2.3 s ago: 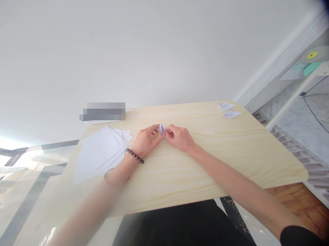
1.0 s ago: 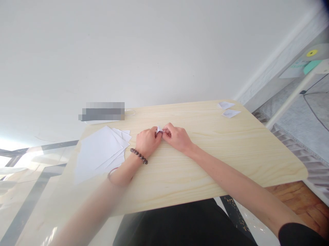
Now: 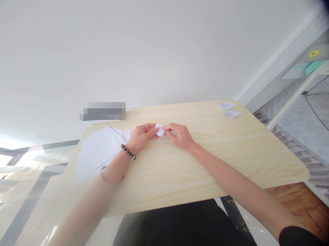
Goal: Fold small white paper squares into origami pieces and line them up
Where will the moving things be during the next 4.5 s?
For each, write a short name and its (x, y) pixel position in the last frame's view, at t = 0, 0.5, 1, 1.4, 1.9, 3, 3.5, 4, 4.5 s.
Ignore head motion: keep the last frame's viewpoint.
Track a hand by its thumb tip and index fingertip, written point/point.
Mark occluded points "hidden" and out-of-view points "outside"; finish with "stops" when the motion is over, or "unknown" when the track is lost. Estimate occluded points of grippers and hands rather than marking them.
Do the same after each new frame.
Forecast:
left hand: (159, 129)/(161, 126) (161, 129)/(161, 127) (160, 128)/(161, 131) (166, 134)/(164, 131) (165, 136)/(164, 136) (166, 136)/(164, 135) (165, 135)/(164, 136) (162, 129)/(161, 130) (163, 135)/(161, 129)

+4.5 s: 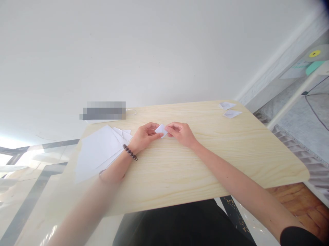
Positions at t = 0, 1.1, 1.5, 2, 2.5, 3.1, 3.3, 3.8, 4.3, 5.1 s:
white origami paper boat: (161, 130) (163, 136) (163, 135) (163, 136) (165, 135) (163, 131) (163, 131) (161, 127) stops
left hand: (163, 134)/(161, 129) (163, 131)/(163, 132) (164, 130)/(164, 131) (164, 133)/(163, 133) (165, 131)/(165, 131) (160, 128)/(160, 127) (159, 127)/(160, 125) (153, 124)/(153, 123) (162, 135)/(161, 131) (161, 134)/(158, 134)
right hand: (167, 130)/(165, 131) (167, 131)/(165, 132) (168, 131)/(166, 132) (167, 132)/(166, 133) (168, 130)/(167, 130) (170, 127)/(169, 127) (169, 127)/(168, 127) (173, 124)/(171, 124) (172, 125)/(169, 124) (166, 133)/(167, 132)

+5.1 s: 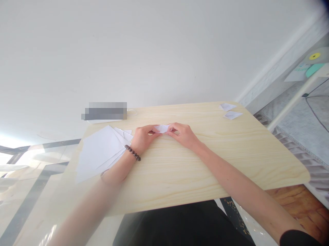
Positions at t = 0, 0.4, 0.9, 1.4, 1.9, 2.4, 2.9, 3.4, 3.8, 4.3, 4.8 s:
left hand: (162, 134)/(160, 134) (162, 133)/(160, 133) (162, 131)/(160, 129) (161, 128)/(159, 124) (158, 127)/(158, 122) (161, 133)/(164, 129) (162, 133)/(165, 131) (162, 135)/(164, 134) (158, 135)/(161, 133) (161, 136)/(163, 135) (157, 134)/(161, 132)
right hand: (168, 134)/(168, 133) (168, 134)/(169, 133) (169, 130)/(170, 130) (169, 128)/(171, 128) (172, 126)/(172, 122) (170, 129)/(167, 128) (168, 133)/(165, 133) (168, 135)/(164, 135) (169, 134)/(165, 135) (166, 135)/(164, 135) (170, 133)/(168, 133)

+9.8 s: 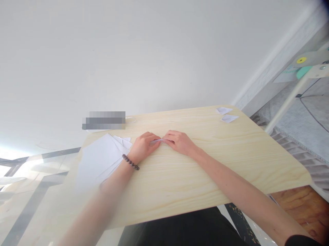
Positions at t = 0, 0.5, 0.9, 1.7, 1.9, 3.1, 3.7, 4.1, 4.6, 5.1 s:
left hand: (160, 141)/(162, 141) (160, 142)/(162, 142) (160, 142)/(162, 142) (160, 142)/(162, 142) (160, 142)/(162, 142) (159, 143)/(162, 142) (159, 142)/(161, 142) (160, 143)/(161, 142) (156, 139)/(158, 138) (154, 138)/(155, 137)
right hand: (165, 141)/(163, 143) (165, 141)/(163, 143) (164, 142)/(164, 144) (165, 141)/(164, 143) (165, 141)/(164, 143) (164, 142)/(164, 144) (165, 141)/(164, 143) (165, 142)/(164, 143) (169, 136)/(168, 135) (171, 134)/(173, 137)

